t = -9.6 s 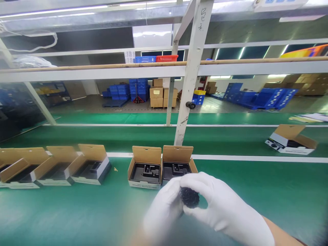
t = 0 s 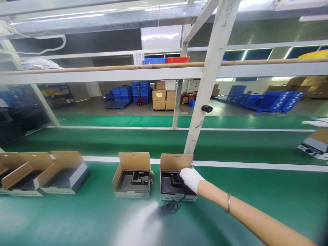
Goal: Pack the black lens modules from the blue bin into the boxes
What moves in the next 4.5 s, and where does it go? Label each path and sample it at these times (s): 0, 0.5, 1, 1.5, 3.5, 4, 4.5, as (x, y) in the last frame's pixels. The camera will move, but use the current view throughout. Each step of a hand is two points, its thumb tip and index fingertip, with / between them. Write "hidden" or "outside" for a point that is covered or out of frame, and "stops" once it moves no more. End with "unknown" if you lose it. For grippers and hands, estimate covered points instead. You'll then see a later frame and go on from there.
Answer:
black lens module with cable: (174, 195) (182, 166) (190, 164) (184, 185) hidden hidden hidden
right hand: (189, 178)/(185, 177) (182, 173)/(177, 165) (193, 166)/(189, 154) (190, 189)/(191, 186) outside unknown

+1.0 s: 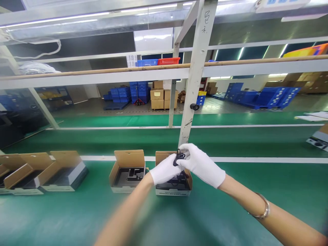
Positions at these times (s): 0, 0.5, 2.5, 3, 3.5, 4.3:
black lens module with cable: (179, 159) (176, 179) hidden hidden hidden hidden
left hand: (183, 167)/(183, 165) (175, 186)/(174, 181) unknown
right hand: (181, 160)/(178, 150) (181, 182)/(183, 180) outside unknown

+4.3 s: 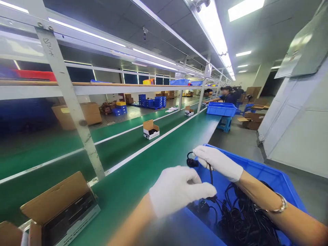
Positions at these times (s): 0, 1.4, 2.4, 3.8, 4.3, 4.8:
black lens module with cable: (193, 162) hidden (82, 213) (73, 184) (72, 235) (61, 236)
small round black cap: hidden (80, 121) (88, 209) hidden hidden hidden
left hand: (206, 180)/(198, 191) outside (63, 207)/(97, 202) unknown
right hand: (194, 150)/(196, 160) (81, 124)/(86, 121) (92, 212)/(87, 213) (77, 183)/(74, 181) (94, 187)/(91, 188) (97, 187)/(96, 190)

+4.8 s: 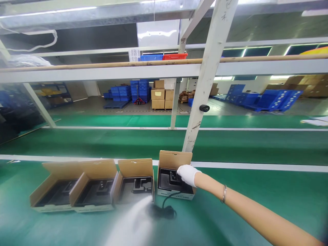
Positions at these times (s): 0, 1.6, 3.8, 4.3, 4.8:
black lens module with cable: (167, 202) (184, 190) hidden hidden hidden
left hand: (146, 218)/(150, 198) (178, 195)/(181, 191) outside (203, 209)/(213, 210) unknown
right hand: (188, 178)/(184, 178) (194, 199)/(189, 191) unknown

